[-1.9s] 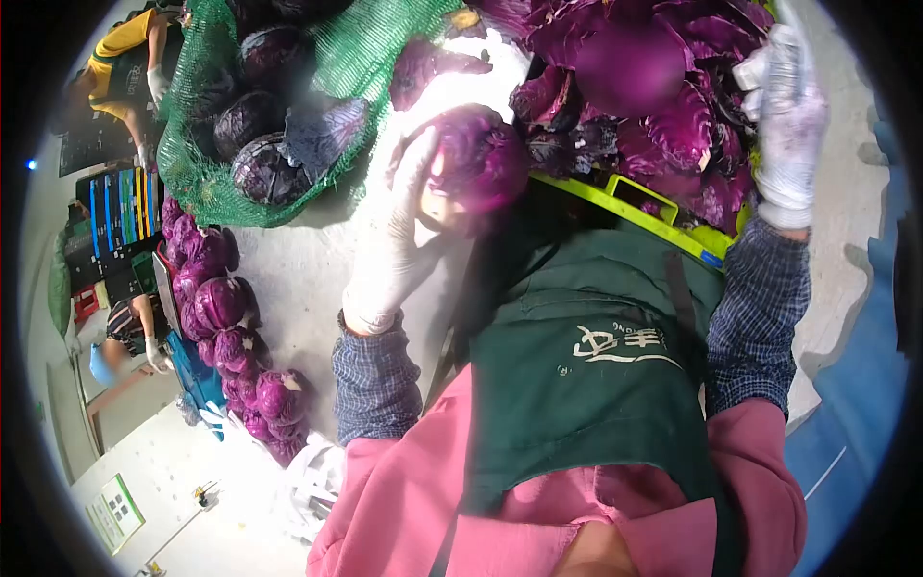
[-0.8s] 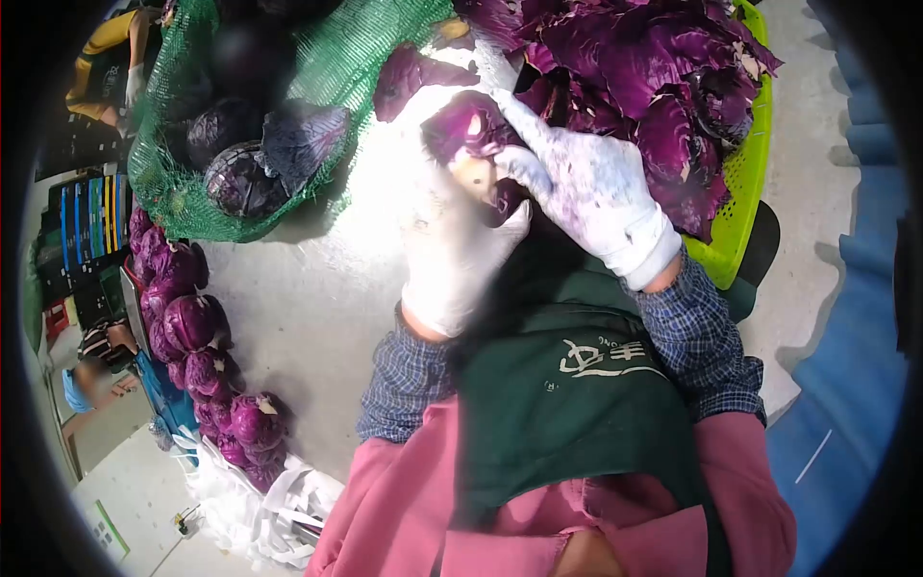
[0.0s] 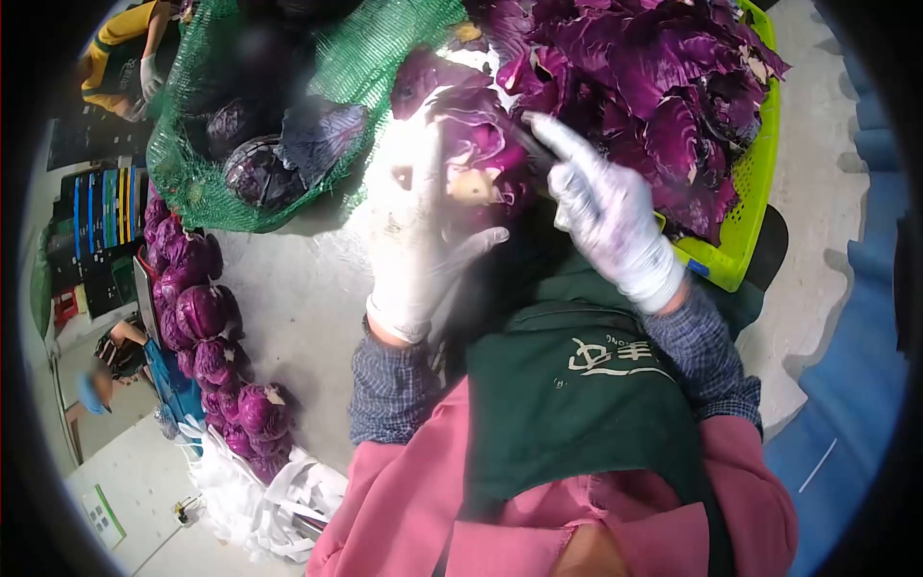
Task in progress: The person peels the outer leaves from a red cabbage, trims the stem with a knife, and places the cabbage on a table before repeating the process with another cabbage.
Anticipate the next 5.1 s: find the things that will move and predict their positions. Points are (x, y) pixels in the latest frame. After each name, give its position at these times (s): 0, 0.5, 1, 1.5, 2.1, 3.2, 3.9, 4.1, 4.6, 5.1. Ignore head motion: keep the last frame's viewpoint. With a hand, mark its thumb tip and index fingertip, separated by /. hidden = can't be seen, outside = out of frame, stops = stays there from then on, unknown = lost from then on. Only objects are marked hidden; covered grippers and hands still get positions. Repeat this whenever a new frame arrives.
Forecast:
bright red cabbage: (473, 156) (489, 135) (455, 161) (427, 166) (469, 192) (441, 173) (448, 179) (452, 180) (433, 176) (419, 159)
trimming knife: (528, 140) (493, 135) (540, 54) (530, 87) (515, 142) (507, 141) (504, 126) (468, 158) (484, 152) (502, 146)
left hand: (506, 233)/(431, 125) (530, 191)/(448, 102) (501, 202)/(397, 137) (435, 207)/(386, 134) (490, 242)/(420, 147) (460, 234)/(387, 128) (462, 236)/(395, 129) (464, 237)/(402, 130) (452, 227)/(361, 142) (464, 192)/(363, 137)
right hand: (549, 178)/(545, 114) (513, 161)/(527, 109) (546, 73)/(547, 73) (617, 7)/outside (497, 198)/(494, 135) (528, 164)/(543, 160) (486, 165)/(471, 117) (494, 168)/(494, 143) (497, 139)/(490, 110) (495, 207)/(514, 141)

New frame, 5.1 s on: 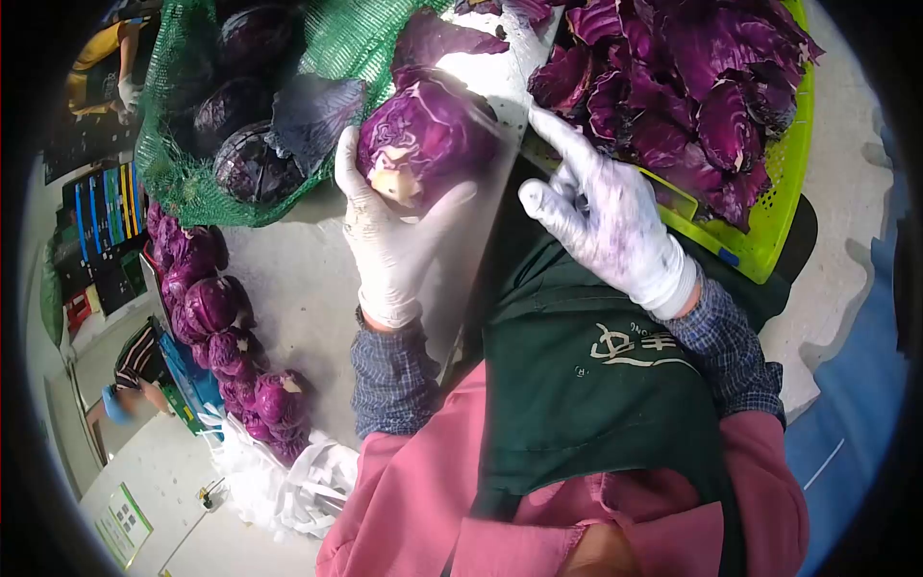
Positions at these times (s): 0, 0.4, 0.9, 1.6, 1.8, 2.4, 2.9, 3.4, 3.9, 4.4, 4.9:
bright red cabbage: (427, 144) (472, 148) (432, 149) (453, 154) (452, 151) (367, 161) (314, 141) (386, 128) (374, 158) (428, 168) (427, 166)
trimming knife: (525, 126) (542, 121) (520, 102) (486, 75) (481, 81) (534, 48) (475, 126) (409, 229) (449, 165) (491, 105) (498, 131)
left hand: (481, 181)/(358, 122) (507, 205)/(402, 129) (465, 205)/(370, 110) (462, 210)/(387, 109) (463, 212)/(389, 107) (357, 218)/(346, 158) (267, 208)/(330, 122) (323, 171)/(390, 112) (395, 213)/(326, 148) (455, 231)/(341, 146) (477, 206)/(362, 125)
right hand: (519, 202)/(539, 119) (523, 161)/(506, 129) (465, 133)/(471, 16) (475, 130)/(432, 41) (492, 130)/(438, 59) (538, 102)/(505, 78) (660, 4)/outside (457, 219)/(437, 196) (652, 50)/outside (473, 181)/(467, 104) (490, 186)/(477, 112)

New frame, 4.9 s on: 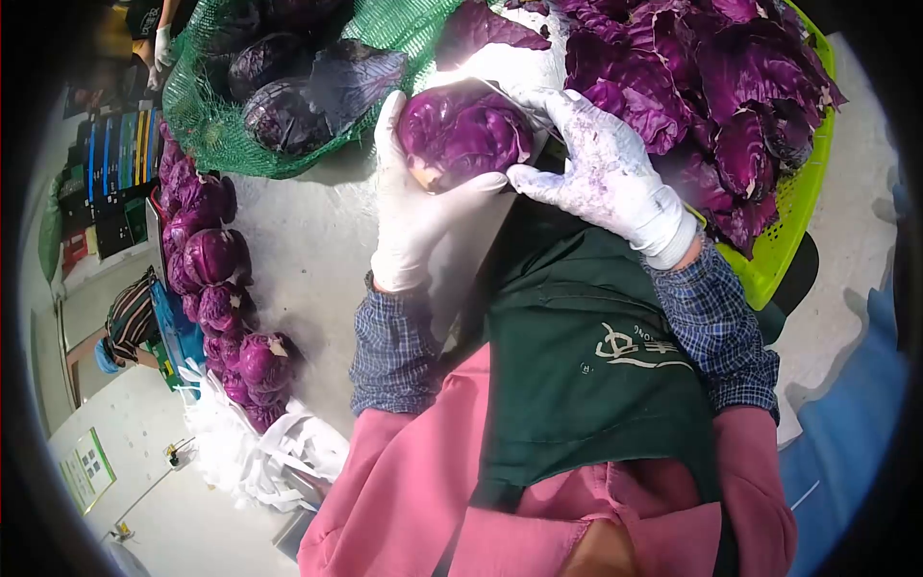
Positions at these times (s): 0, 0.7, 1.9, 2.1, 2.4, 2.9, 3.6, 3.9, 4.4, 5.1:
bright red cabbage: (461, 137) (455, 120) (484, 104) (468, 112) (396, 135) (438, 143) (428, 152) (453, 147) (468, 139) (502, 78)
trimming knife: (534, 115) (475, 114) (515, 23) outside (585, 56) (508, 102) (496, 121) (492, 128) (505, 108) (521, 83)
left hand: (503, 182)/(404, 90) (481, 149)/(411, 79) (511, 137)/(435, 56) (485, 147)/(428, 63) (335, 173)/(373, 101) (412, 197)/(381, 115) (385, 174)/(381, 126) (440, 167)/(410, 98) (481, 181)/(427, 65) (529, 127)/(455, 44)
right hand: (518, 166)/(517, 95) (509, 131)/(521, 106) (521, 55)/(515, 37) (576, 26)/(586, 6) (583, 101)/(577, 52) (475, 183)/(501, 80) (601, 47)/(609, 22) (509, 164)/(503, 105) (627, 13)/(625, 23) (581, 110)/(578, 97)

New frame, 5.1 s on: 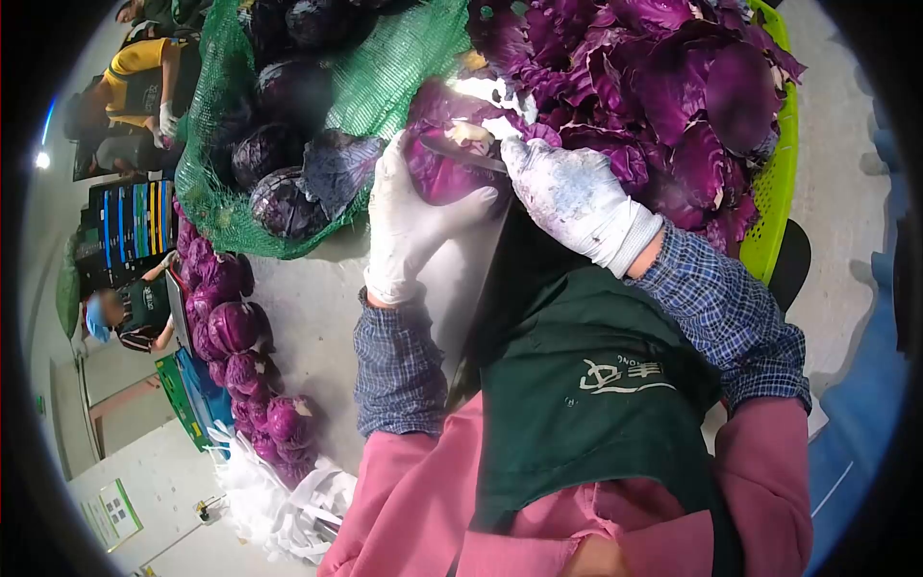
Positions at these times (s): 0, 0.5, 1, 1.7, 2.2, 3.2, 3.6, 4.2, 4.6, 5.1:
bright red cabbage: (456, 156) (446, 152) (434, 188) (461, 188) (413, 213) (444, 242) (451, 243) (462, 244) (413, 270) (423, 260)
trimming knife: (473, 157) (504, 92) (491, 159) (509, 74) (475, 125) (506, 200) (506, 262) (485, 249) (470, 241) (451, 229)
left hand: (485, 196)/(414, 131) (488, 178)/(402, 127) (448, 226)/(386, 168) (491, 223)/(426, 178) (447, 254)/(375, 210) (450, 305)/(403, 213) (486, 273)/(412, 210) (473, 289)/(421, 214) (434, 305)/(367, 244) (445, 292)/(380, 227)
right hand: (529, 171)/(525, 159) (517, 136)/(515, 125) (490, 189)/(480, 136) (522, 94)/(531, 111) (467, 148)/(473, 124) (473, 219)/(463, 168) (532, 276)/(517, 221) (473, 217)/(489, 196) (469, 193)/(477, 125) (465, 272)/(436, 219)

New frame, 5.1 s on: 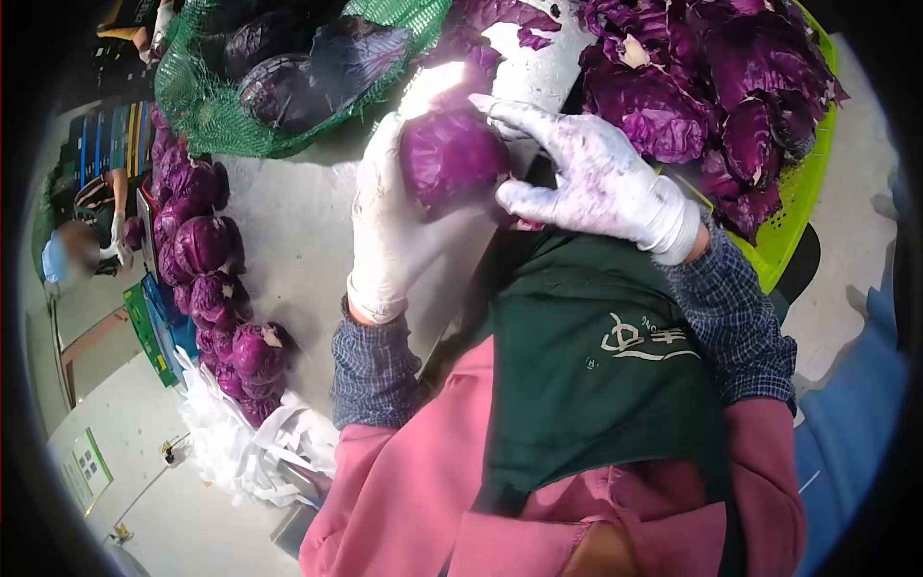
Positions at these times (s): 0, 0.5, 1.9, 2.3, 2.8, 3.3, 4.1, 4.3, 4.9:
bright red cabbage: (453, 163) (442, 175) (326, 228) (398, 192) (431, 200) (444, 201) (419, 185) (427, 174) (438, 186)
trimming knife: (505, 127) hidden (629, 22) (438, 182) (601, 51) (565, 84) (512, 135) (549, 101) (573, 161)
left hand: (470, 206)/(406, 114) (467, 213)/(401, 123) (304, 253)/(332, 210) (320, 230)/(371, 162) (340, 226)/(393, 147) (354, 211)/(423, 143) (499, 199)/(447, 138) (336, 231)/(383, 143) (371, 226)/(424, 129)
right hand: (514, 181)/(485, 113) (588, 96)/(571, 55) (630, 47)/outside (440, 235)/(433, 157) (540, 133)/(525, 113) (566, 124)/(544, 89) (469, 205)/(471, 165) (492, 207)/(491, 146) (531, 201)/(518, 124)

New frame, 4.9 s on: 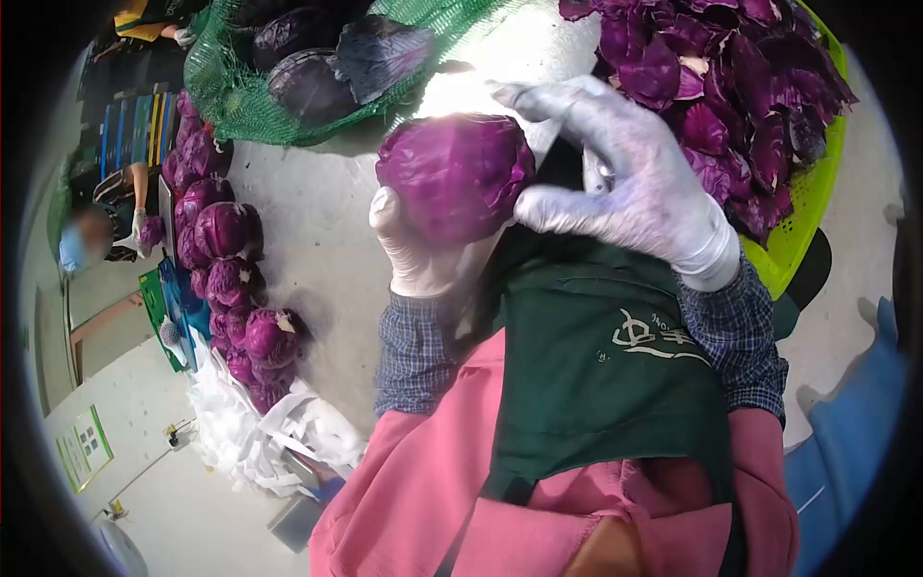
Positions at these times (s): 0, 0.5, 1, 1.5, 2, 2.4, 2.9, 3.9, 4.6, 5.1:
bright red cabbage: (454, 176) (467, 191) (448, 181) (211, 270) (189, 302) stops
trimming knife: (577, 144) (564, 152) (594, 79) (599, 16) (485, 73) (470, 47) (447, 8) (406, 17) (396, 17) (427, 13)
dark red cabbage: (310, 85) (310, 85) (310, 85) (310, 85) (310, 85) (333, 89) (414, 82) (401, 82) (397, 89) (414, 89)
left hand: (388, 197)/(441, 118) (403, 195)/(447, 133) (337, 193)/(432, 126) (188, 300)/(216, 246) (298, 50)/(284, 44) (346, 111)/(294, 51) (380, 118)/(310, 65) (195, 254)/(199, 255) (205, 254)/(210, 260) (317, 195)/(329, 161)
right hand: (538, 181)/(526, 109) (537, 235)/(543, 175) (547, 147)/(558, 134) (584, 99)/(583, 50) (522, 110)/(487, 73) (540, 72)/(509, 16) (483, 38)/outside (428, 41)/(405, 9) (413, 45)/(395, 8) (444, 41)/(424, 11)

